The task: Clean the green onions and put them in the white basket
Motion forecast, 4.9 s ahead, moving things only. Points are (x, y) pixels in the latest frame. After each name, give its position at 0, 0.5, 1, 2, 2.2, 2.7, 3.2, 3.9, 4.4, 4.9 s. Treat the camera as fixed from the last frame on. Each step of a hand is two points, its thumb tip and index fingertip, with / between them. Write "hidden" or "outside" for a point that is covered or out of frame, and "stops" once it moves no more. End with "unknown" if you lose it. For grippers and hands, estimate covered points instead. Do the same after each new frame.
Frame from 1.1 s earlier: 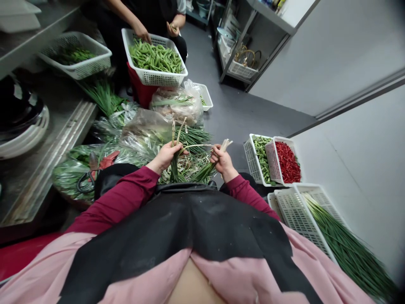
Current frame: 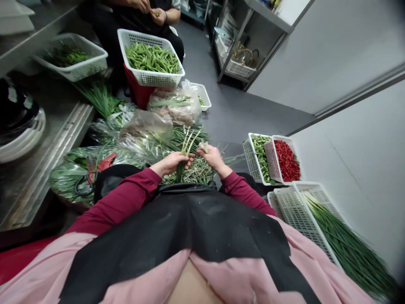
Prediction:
small bunch of green onions: (193, 157) (215, 160) (198, 162) (196, 161) (197, 161) (225, 161) (200, 160) (192, 160) (196, 162) (196, 163)
left hand: (191, 159)/(194, 157) (187, 160)/(187, 159) (188, 159)/(190, 161) (192, 160)/(191, 161) (191, 160)/(190, 162) (181, 156)/(179, 157) (187, 160)/(184, 162) (191, 170)/(194, 164) (191, 165)/(191, 161) (192, 161)/(191, 162)
right hand: (200, 150)/(202, 150) (216, 145)/(218, 147) (194, 154)/(195, 152) (194, 158)/(196, 160) (193, 159)/(196, 160) (228, 147)/(232, 146) (194, 154)/(195, 155) (184, 162)/(187, 158) (190, 156)/(194, 157) (192, 158)/(192, 157)

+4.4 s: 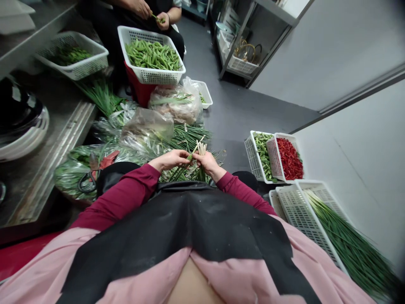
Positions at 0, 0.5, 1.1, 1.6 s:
small bunch of green onions: (196, 160) (196, 161) (212, 156) (209, 161)
left hand: (192, 163)/(192, 159) (193, 159)/(192, 160) (185, 156)/(183, 160) (177, 147)/(176, 151)
right hand: (191, 154)/(194, 155) (193, 156)/(193, 155) (213, 141)/(216, 142) (200, 154)/(202, 151)

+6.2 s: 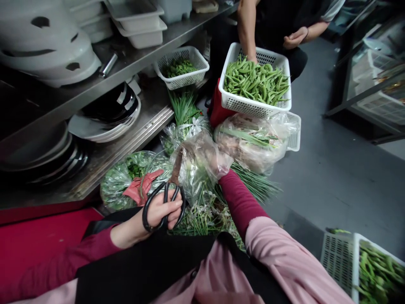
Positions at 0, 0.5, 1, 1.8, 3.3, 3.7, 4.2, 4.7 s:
black-handled scissors: (170, 190) (171, 189) (176, 190) (222, 190) hidden (235, 226) (223, 237) (219, 227)
large bunch of green onions: hidden hidden (228, 189) (236, 201) outside (267, 282) (239, 284) (233, 262)
clear plastic bag of green onions: hidden hidden (202, 158) (202, 168) hidden (190, 174) stops
left hand: (183, 200)/(175, 206) (186, 201)/(177, 207) (191, 201)/(182, 207) (223, 208)/(223, 200) unknown

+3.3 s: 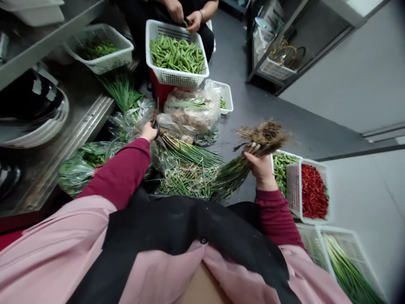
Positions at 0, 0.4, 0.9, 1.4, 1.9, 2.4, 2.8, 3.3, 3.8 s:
black-handled scissors: hidden (185, 151) (174, 159) (170, 156) (164, 144) (183, 171) (190, 172) (190, 175) (186, 182)
large bunch of green onions: (249, 159) (210, 169) (196, 176) (193, 172) (179, 171) (241, 170) (230, 179) (230, 184) (233, 177)
right hand: (243, 152)/(246, 148) (205, 167)/(203, 158) (192, 178)/(188, 169) (184, 169)/(184, 165) (170, 177)/(175, 166) (232, 164)/(230, 156) (222, 179)/(221, 176) (221, 184)/(220, 180) (223, 173)/(224, 170)

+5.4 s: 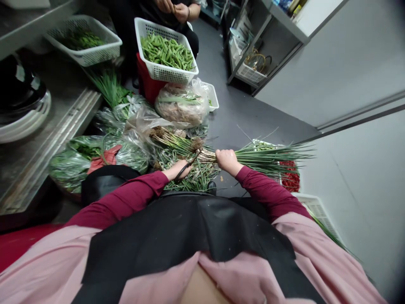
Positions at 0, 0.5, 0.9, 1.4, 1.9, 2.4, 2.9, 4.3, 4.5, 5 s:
black-handled scissors: (190, 162) (133, 124) (119, 140) (97, 163) stops
large bunch of green onions: (237, 158) (236, 153) (230, 147) (202, 154) (190, 153) (188, 152) (191, 150) (185, 150) stops
left hand: (192, 167)/(188, 173) (146, 131)/(142, 137) unknown
right hand: (220, 157)/(219, 156) (227, 149)/(229, 145) (228, 137)/(229, 135) (198, 137)/(200, 134) (198, 143)/(199, 141) (203, 145)/(204, 145) (198, 148)/(200, 148) (201, 150)/(203, 147) (199, 136)/(199, 138) (218, 130)/(217, 133)

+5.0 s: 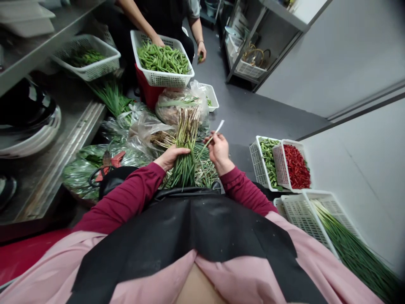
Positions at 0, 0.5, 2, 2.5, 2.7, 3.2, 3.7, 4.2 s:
left hand: (190, 151)/(191, 150) (190, 152)/(192, 149) (183, 158)/(193, 154) (183, 156)/(193, 154) (183, 157)/(193, 154) (183, 157)/(192, 153) (186, 156)/(194, 154) (189, 155)/(195, 153)
right hand: (215, 129)/(215, 132) (197, 145)/(199, 149) unknown

